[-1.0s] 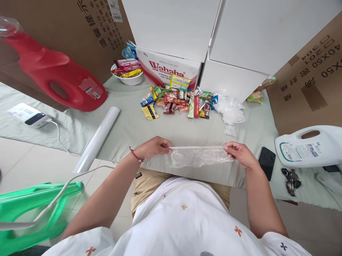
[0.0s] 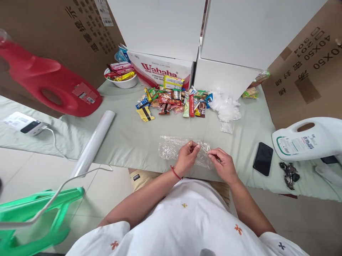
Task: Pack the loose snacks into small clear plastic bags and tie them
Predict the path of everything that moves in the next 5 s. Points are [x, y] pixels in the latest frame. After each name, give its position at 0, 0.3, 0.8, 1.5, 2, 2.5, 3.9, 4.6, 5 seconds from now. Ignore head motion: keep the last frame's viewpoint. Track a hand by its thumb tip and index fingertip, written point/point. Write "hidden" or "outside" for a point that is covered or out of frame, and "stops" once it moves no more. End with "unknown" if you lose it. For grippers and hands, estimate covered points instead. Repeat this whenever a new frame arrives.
clear plastic wrap sheet: [185, 151] [181, 150] [179, 150] [179, 151] [182, 150] [184, 142] [190, 144] [182, 147] [186, 146]
left hand: [201, 145]/[197, 150] [203, 144]/[196, 152] [202, 149]/[195, 157] [196, 149]/[192, 157] [181, 141]/[182, 149] [186, 141]/[184, 149] [163, 134]/[164, 142] [153, 139]/[153, 147] [168, 138]/[172, 135]
right hand: [210, 155]/[207, 155] [207, 160]/[201, 161] [206, 163]/[200, 165] [200, 149]/[200, 154] [204, 145]/[203, 150] [223, 139]/[216, 139] [218, 148]/[217, 152] [199, 126]/[200, 128] [198, 124]/[199, 126]

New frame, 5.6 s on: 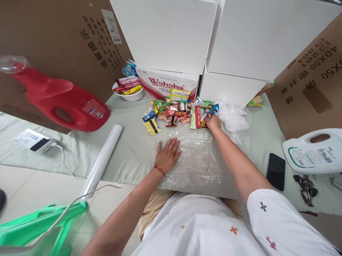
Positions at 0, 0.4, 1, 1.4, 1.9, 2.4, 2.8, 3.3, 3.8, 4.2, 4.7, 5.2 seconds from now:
clear plastic wrap sheet: [194, 161] [192, 159] [187, 165] [185, 165] [188, 165] [191, 165] [185, 167] [190, 164] [191, 166] [190, 168] [188, 165] [182, 161]
dark brown snack bar: [207, 117] [209, 107] [178, 107] [177, 114] [204, 110] [202, 116] [184, 159] [189, 156] [189, 155] [190, 163] [189, 163] [185, 162]
red snack stick packet: [198, 117] [198, 117] [198, 117] [198, 117] [199, 119] [199, 118] [180, 155] [182, 151] [184, 151] [188, 155] [188, 155] [182, 155]
left hand: [180, 150]/[181, 141] [180, 151]/[181, 141] [179, 150]/[180, 141] [180, 151]/[180, 142] [180, 152]/[181, 142] [179, 152]/[180, 143] [171, 146]/[176, 140] [175, 141]/[176, 131] [170, 162]/[174, 163] [178, 168]/[188, 164] [180, 168]/[190, 164] [176, 184]/[179, 167]
right hand: [204, 119]/[208, 118] [206, 110]/[208, 106] [175, 111]/[183, 103] [177, 126]/[176, 112] [195, 115]/[203, 107] [200, 126]/[203, 111] [189, 164]/[179, 152] [198, 138]/[197, 127] [206, 154]/[202, 157] [210, 174]/[205, 170] [199, 164]/[195, 164] [194, 155]/[193, 157]

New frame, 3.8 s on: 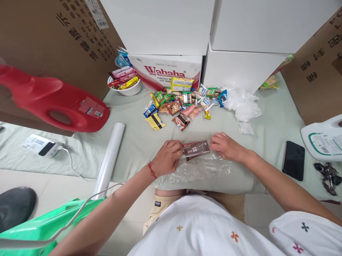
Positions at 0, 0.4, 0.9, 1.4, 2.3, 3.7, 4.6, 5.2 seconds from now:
clear plastic wrap sheet: [200, 161] [200, 162] [197, 159] [190, 156] [201, 149] [187, 151] [193, 146] [191, 144]
dark brown snack bar: [197, 149] [199, 157] [197, 157] [193, 156] [198, 151] [188, 151] [195, 145] [193, 145]
red snack stick packet: [191, 145] [195, 149] [196, 149] [190, 149] [195, 143] [189, 144] [191, 139] [191, 138]
left hand: [178, 158]/[182, 159] [187, 163]/[196, 159] [189, 164]/[198, 158] [186, 181]/[188, 163] [192, 156]/[200, 150] [175, 155]/[174, 151] [191, 163]/[184, 143] [173, 147]/[166, 140]
right hand: [215, 147]/[211, 151] [221, 168]/[215, 164] [209, 158]/[205, 159] [202, 149]/[201, 151] [217, 131]/[215, 132] [189, 157]/[186, 146] [189, 159]/[185, 143] [189, 157]/[188, 142]

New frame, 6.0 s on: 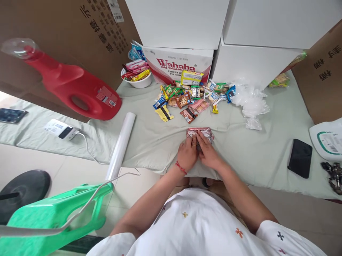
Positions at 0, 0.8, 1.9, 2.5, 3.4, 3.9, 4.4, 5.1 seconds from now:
clear plastic wrap sheet: [200, 135] [200, 136] [197, 140] [214, 151] [303, 71] [290, 77] stops
red snack stick packet: [198, 130] [198, 129] hidden [208, 160] hidden hidden hidden hidden
pale green snack packet: hidden hidden [194, 139] [214, 150] [310, 70] [294, 78] stops
clear plastic wrap sheet: hidden hidden hidden hidden hidden [261, 97] [260, 102] [277, 94]
left hand: [196, 147]/[195, 135] [201, 150]/[198, 134] [199, 143]/[199, 137] [209, 138]/[204, 147] [167, 155]/[159, 164] [167, 168]/[156, 178] [167, 170]/[157, 180] [182, 166]/[174, 174]
right hand: [199, 151]/[195, 134] [203, 144]/[202, 124] [202, 142]/[195, 139] [214, 156]/[212, 142] [320, 71]/[308, 78] [260, 97]/[259, 92] [269, 95]/[267, 98] [286, 96]/[288, 98]

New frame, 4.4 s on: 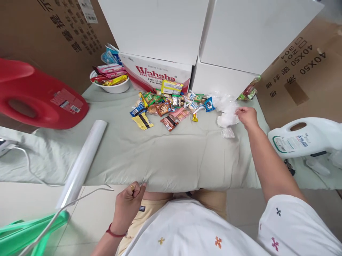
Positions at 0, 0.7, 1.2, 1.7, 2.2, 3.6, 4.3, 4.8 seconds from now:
clear plastic wrap sheet: [232, 112] [243, 107] [201, 161] [197, 162] [194, 158] [196, 156] [195, 157] [187, 157]
left hand: [144, 184]/[131, 197] [162, 177]/[152, 187] [197, 160]/[194, 162] [185, 155]/[188, 160] [191, 162]/[189, 167] [178, 161]/[179, 161] [185, 148]/[181, 151] [175, 147]/[171, 152]
right hand: [237, 107]/[237, 109] [248, 108]/[250, 110] [206, 159]/[205, 163] [205, 161]/[203, 161] [196, 162]/[197, 157] [213, 157]/[213, 159] [219, 160]/[215, 158] [197, 160]/[199, 148]

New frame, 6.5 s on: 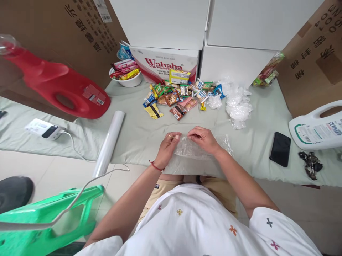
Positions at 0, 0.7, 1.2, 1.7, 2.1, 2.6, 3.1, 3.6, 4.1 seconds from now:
clear plastic wrap sheet: [202, 146] [204, 138] [205, 136] [208, 139] [207, 138] [210, 139] [204, 145] [211, 143] [199, 143]
right hand: [188, 136]/[187, 138] [186, 137]/[187, 141] [202, 139]/[202, 142] [194, 149]/[197, 144] [200, 146]/[200, 147] [203, 147]/[202, 147] [208, 145]/[208, 150] [236, 150]/[235, 154] [209, 138]/[213, 130]

